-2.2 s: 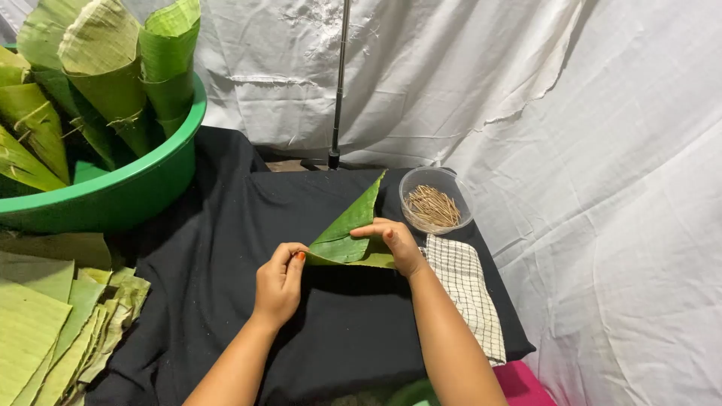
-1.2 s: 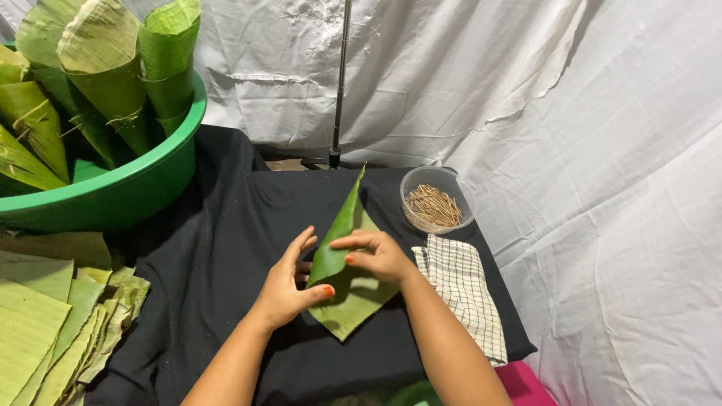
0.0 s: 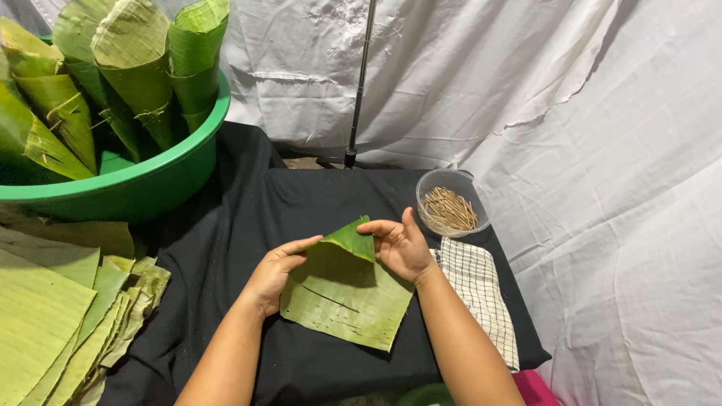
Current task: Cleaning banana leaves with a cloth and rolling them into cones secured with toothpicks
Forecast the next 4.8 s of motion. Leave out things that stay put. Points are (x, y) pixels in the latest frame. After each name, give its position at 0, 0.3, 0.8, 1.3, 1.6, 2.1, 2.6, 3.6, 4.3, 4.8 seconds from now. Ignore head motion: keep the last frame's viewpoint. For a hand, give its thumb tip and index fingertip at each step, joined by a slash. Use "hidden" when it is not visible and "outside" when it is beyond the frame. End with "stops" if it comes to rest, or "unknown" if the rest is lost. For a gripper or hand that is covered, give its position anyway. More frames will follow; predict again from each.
glossy green banana leaf: (344, 282) (347, 273) (320, 235) (315, 232) (336, 234) (333, 255) (331, 246) (335, 240) (384, 214) (395, 224)
left hand: (304, 261)/(317, 238) (310, 266)/(292, 228) (272, 235)/(273, 226) (252, 227)/(259, 218) (321, 268)/(324, 225) (323, 267)/(323, 230) (307, 257)/(318, 228) (345, 270)/(319, 237) (376, 244)/(359, 210) (357, 247)/(346, 196)
right hand: (414, 207)/(360, 225) (383, 223)/(355, 226) (337, 268)/(332, 247) (327, 264)/(329, 254) (354, 250)/(359, 244) (341, 289)/(358, 282) (350, 257)/(352, 256) (352, 254)/(359, 252) (362, 250)/(384, 207) (382, 244)/(385, 221)

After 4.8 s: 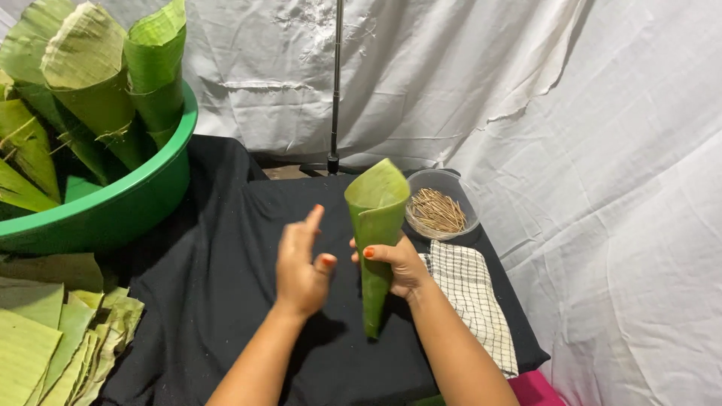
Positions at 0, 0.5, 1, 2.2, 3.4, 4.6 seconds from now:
glossy green banana leaf: (377, 233) (356, 254) (349, 249) (335, 245) (342, 240) (362, 224)
left hand: (334, 263)/(323, 208) (326, 241)/(329, 246) (315, 246)/(322, 250) (310, 243)/(322, 247) (331, 250)/(345, 236) (349, 226)/(356, 226)
right hand: (364, 255)/(367, 230) (346, 285)/(343, 236) (346, 278)/(348, 221) (350, 243)/(349, 217) (349, 256)/(359, 212) (365, 240)/(367, 217)

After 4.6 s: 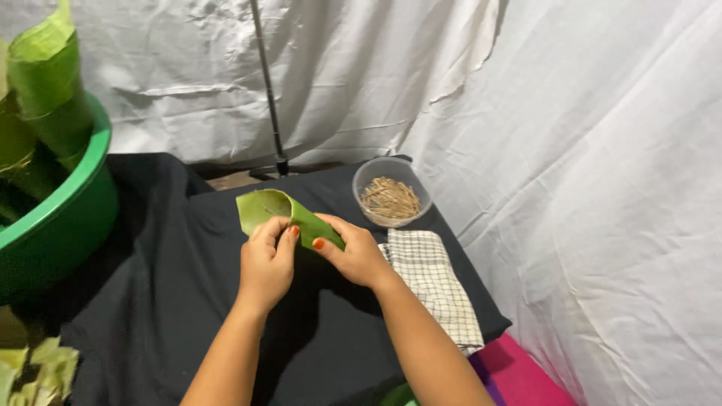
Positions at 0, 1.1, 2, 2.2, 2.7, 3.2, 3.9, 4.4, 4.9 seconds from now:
glossy green banana leaf: (307, 227) (356, 246) (331, 229) (326, 224) (325, 221) (323, 222) (319, 217) (262, 201) (326, 213)
wooden toothpick: hidden hidden (344, 219) (332, 222) (328, 224) (326, 226) (318, 230) (320, 228) (323, 227)
left hand: (293, 231)/(301, 229) (330, 234)/(338, 239) (313, 229)/(324, 230) (312, 227)/(322, 226) (315, 229)/(321, 225) (314, 231)/(321, 226) (307, 227)/(310, 221) (238, 218)/(235, 212) (315, 231)/(308, 231)
right hand: (312, 243)/(312, 218) (393, 199)/(396, 204) (343, 220)/(351, 221) (335, 221)/(344, 223) (333, 223)/(338, 230) (331, 224)/(336, 230) (322, 233)/(331, 244) (324, 225)/(318, 217) (335, 216)/(339, 206)

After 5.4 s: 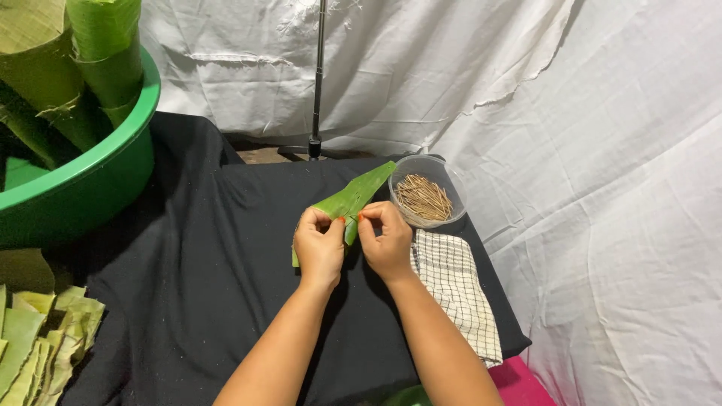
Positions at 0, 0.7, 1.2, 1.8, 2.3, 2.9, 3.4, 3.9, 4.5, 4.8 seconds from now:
glossy green banana leaf: (346, 203) (335, 202) (339, 198) (349, 190) (348, 192) (351, 193) (355, 192) (348, 188) (357, 206) (343, 191)
wooden toothpick: (353, 217) (350, 214) (348, 212) (350, 214) (355, 213) (356, 215) (356, 215) (358, 213) (345, 233) (314, 207)
left hand: (338, 219)/(337, 221) (335, 219)/(334, 221) (337, 218)/(332, 216) (331, 208)/(326, 207) (342, 214)/(337, 213) (344, 215)/(342, 211) (350, 216)/(349, 212) (353, 215)/(347, 208) (340, 234)/(344, 217) (314, 205)/(302, 190)
right hand: (361, 215)/(362, 217) (352, 214)/(349, 220) (355, 214)/(355, 216) (352, 216)/(355, 214) (358, 213)/(360, 213) (359, 213)/(362, 213) (358, 210)/(360, 223) (361, 207)/(362, 211) (394, 196)/(405, 185) (397, 197)/(406, 183)

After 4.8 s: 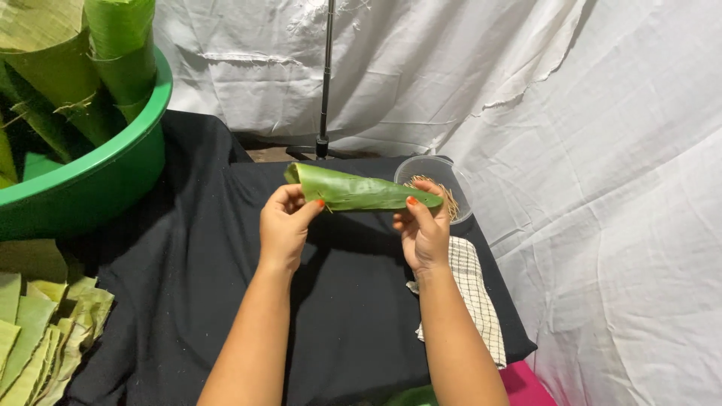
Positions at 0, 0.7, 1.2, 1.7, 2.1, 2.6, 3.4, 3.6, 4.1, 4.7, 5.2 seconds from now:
glossy green banana leaf: (357, 192) (296, 163) (395, 199) (410, 202) (415, 204) (429, 201) (312, 197) (241, 156) (114, 33) (98, 72) (98, 71)
wooden toothpick: (327, 206) (264, 164) (390, 223) (409, 214) (404, 219) (420, 207) hidden hidden hidden hidden hidden
left hand: (328, 205)/(316, 190) (351, 213)/(320, 190) (371, 250)/(365, 208) (368, 252)/(363, 223) (362, 245)/(373, 220) (371, 230)/(386, 226) (242, 229)/(263, 229) (173, 187)/(189, 185) (89, 87)/(94, 91) (67, 51)/(96, 83) (38, 41)/(82, 70)
right hand: (409, 198)/(418, 184) (341, 241)/(353, 222) (383, 232)/(389, 188) (404, 219)/(415, 186) (386, 233)/(394, 196) (401, 226)/(410, 193) (392, 178)/(346, 143) (338, 118)/(292, 91) outside (155, 50)/(172, 30) (155, 71)/(175, 30)

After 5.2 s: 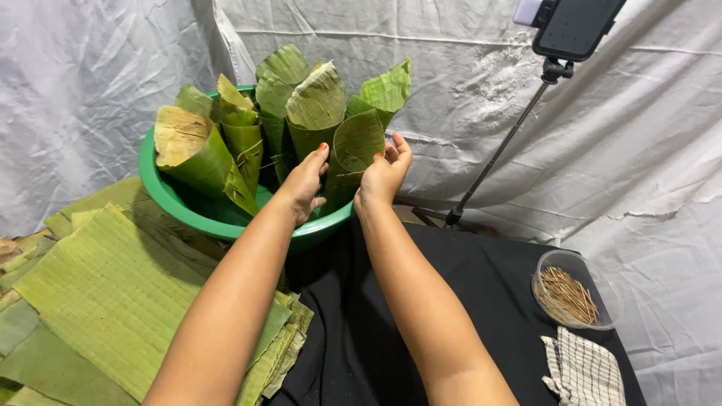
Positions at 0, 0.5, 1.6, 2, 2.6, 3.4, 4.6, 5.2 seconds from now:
pale rectangular banana leaf: (113, 293) (113, 293) (113, 293) (113, 293) (120, 330) (327, 375) (437, 361) (445, 361)
left hand: (328, 137)/(325, 147) (295, 130)/(310, 128) (138, 264)/(134, 245) (87, 301)/(69, 293) (69, 300)/(60, 303) (226, 387)/(229, 364) (358, 359)/(363, 332) (368, 354)/(370, 336)
right hand: (373, 155)/(395, 130) (390, 162)/(407, 149) (317, 253)/(323, 229) (183, 402)/(169, 368) (191, 405)/outside (444, 392)/(443, 361) (514, 386)/(522, 362) (519, 392)/(527, 369)

